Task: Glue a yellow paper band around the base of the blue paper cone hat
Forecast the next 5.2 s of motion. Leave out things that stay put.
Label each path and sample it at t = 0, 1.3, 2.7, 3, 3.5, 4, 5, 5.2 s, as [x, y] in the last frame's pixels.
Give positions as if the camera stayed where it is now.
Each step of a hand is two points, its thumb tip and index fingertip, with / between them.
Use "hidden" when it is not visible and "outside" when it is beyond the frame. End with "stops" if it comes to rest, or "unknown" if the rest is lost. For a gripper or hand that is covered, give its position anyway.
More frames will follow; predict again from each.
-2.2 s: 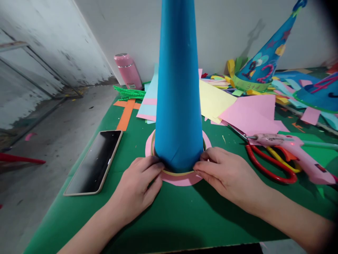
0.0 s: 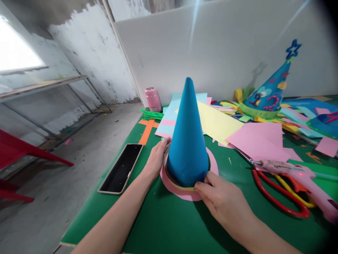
blue paper cone hat with pink brim: [188, 145] [186, 150] [192, 144] [192, 137] [190, 134] [185, 134] [186, 139] [187, 140]
left hand: [168, 140]/[175, 143] [168, 141]/[174, 140] [170, 141]/[178, 140] [160, 147]/[164, 142] [167, 170]/[170, 164] [169, 143]/[172, 144] [173, 144]/[174, 151] [173, 143]/[174, 149]
right hand: [202, 188]/[195, 190] [200, 185]/[198, 189] [201, 187]/[196, 188] [201, 192]/[194, 184] [207, 186]/[200, 181] [193, 187]/[186, 187] [203, 191]/[195, 180] [233, 186]/[227, 175]

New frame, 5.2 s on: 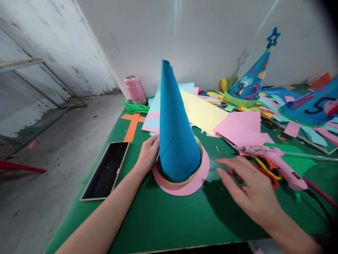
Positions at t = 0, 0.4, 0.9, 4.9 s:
blue paper cone hat with pink brim: [177, 134] [175, 134] [179, 131] [185, 119]
yellow paper band: [178, 184] [179, 184] [187, 178] [188, 169]
pink hot glue gun: [273, 156] [273, 156] [272, 155] [249, 184]
left hand: [162, 138]/[164, 144] [151, 162]/[153, 158] [174, 174]/[175, 171] [176, 169]/[177, 166]
right hand: [223, 175]/[217, 165] [282, 171]/[288, 160] [277, 168]/[279, 160] [246, 206]/[238, 193]

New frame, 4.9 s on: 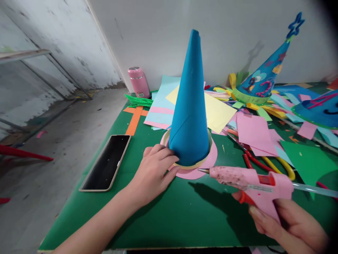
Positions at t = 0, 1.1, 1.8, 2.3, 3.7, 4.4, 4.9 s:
blue paper cone hat with pink brim: [190, 113] [194, 106] [185, 108] [185, 111] [186, 108] stops
yellow paper band: [190, 167] [200, 161] [192, 162] stops
pink hot glue gun: [256, 186] [241, 192] [220, 189] [211, 188] [202, 188] [204, 187] [208, 189]
left hand: [178, 165]/[179, 162] [189, 166]/[190, 165] [178, 163]/[180, 169] [178, 161]/[180, 170] stops
right hand: [251, 209]/[243, 194] [239, 215]/[236, 195] [222, 213]/[216, 195] [214, 208]/[205, 192] [211, 203]/[203, 185] [212, 207]/[205, 186] [214, 207]/[207, 188]

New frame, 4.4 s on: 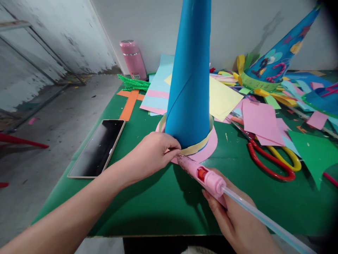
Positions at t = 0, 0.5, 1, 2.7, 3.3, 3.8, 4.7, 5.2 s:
blue paper cone hat with pink brim: [191, 85] [191, 84] [191, 83] [186, 83] [183, 96] [182, 95] [184, 93] [184, 92]
yellow paper band: [194, 149] [194, 149] [194, 150] [192, 152] [187, 157] [176, 156] [168, 156] [167, 156]
pink hot glue gun: [205, 176] [210, 179] [219, 182] [255, 167] [268, 141] stops
left hand: [178, 151]/[177, 160] [178, 151]/[178, 161] [179, 152]/[179, 162] [177, 154]/[178, 163] [167, 160]/[174, 159] [174, 167]/[153, 132] [174, 165]/[151, 129] [165, 161]/[153, 132]
right hand: [213, 196]/[206, 175] [214, 197]/[208, 177] [222, 201]/[215, 183] [250, 191]/[249, 181] [273, 153]/[278, 146] [191, 157]/[183, 151] [184, 157]/[179, 160] [182, 160]/[176, 159]

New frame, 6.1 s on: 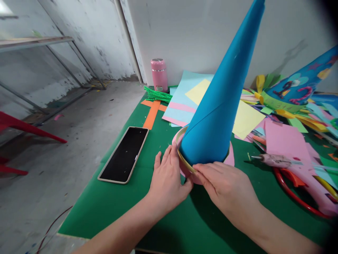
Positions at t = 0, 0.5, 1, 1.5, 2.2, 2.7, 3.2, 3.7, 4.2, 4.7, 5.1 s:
blue paper cone hat with pink brim: [218, 109] [218, 109] [217, 113] [210, 118] [212, 118] [213, 116] [210, 121] [207, 124] [209, 129] [225, 136] [223, 137]
yellow paper band: [187, 167] [188, 167] [189, 168] [202, 171] [203, 175] [204, 176] [209, 178] [209, 179] [209, 178] [208, 182] [179, 156]
left hand: [187, 175]/[179, 146] [187, 175]/[178, 144] [186, 174]/[185, 151] [196, 177]/[199, 171] [187, 174]/[194, 170] [188, 175]/[196, 175] [199, 183]/[210, 174] [193, 183]/[207, 179] [194, 183]/[206, 178] [196, 189]/[202, 178] [192, 184]/[199, 180]
right hand: [201, 174]/[193, 171] [200, 176]/[194, 172] [203, 178]/[194, 172] [216, 182]/[203, 173] [223, 181]/[211, 177] [222, 181]/[210, 177] [222, 182]/[211, 177] [223, 184]/[211, 179] [227, 184]/[214, 179] [225, 192]/[215, 183] [215, 190]/[203, 184]

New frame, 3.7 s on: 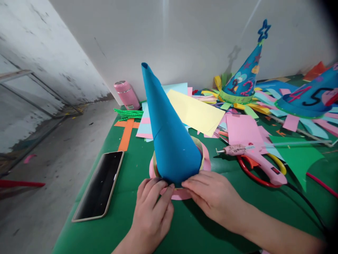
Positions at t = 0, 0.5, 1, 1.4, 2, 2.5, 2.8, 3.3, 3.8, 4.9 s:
blue paper cone hat with pink brim: [170, 138] [173, 141] [189, 143] [186, 145] [174, 150] [169, 150] [168, 147] [151, 155] [155, 143] [149, 141]
yellow paper band: [178, 188] [179, 188] [182, 191] [153, 173] [174, 185] [172, 185] [182, 185] [173, 194] [191, 175] [186, 168]
left hand: [166, 197]/[177, 189] [167, 197]/[176, 188] [168, 202]/[174, 190] [164, 198]/[171, 193] [162, 194]/[170, 189] [163, 190]/[170, 187] [169, 190]/[174, 187] [146, 197]/[151, 196] [181, 196]/[185, 184] [177, 179]/[179, 176]
right hand: [189, 190]/[181, 188] [193, 189]/[183, 188] [199, 195]/[190, 189] [185, 197]/[176, 194] [188, 190]/[176, 185] [186, 191]/[175, 184] [217, 167]/[213, 164] [204, 181]/[201, 180] [198, 181]/[198, 175] [192, 172]/[193, 153]

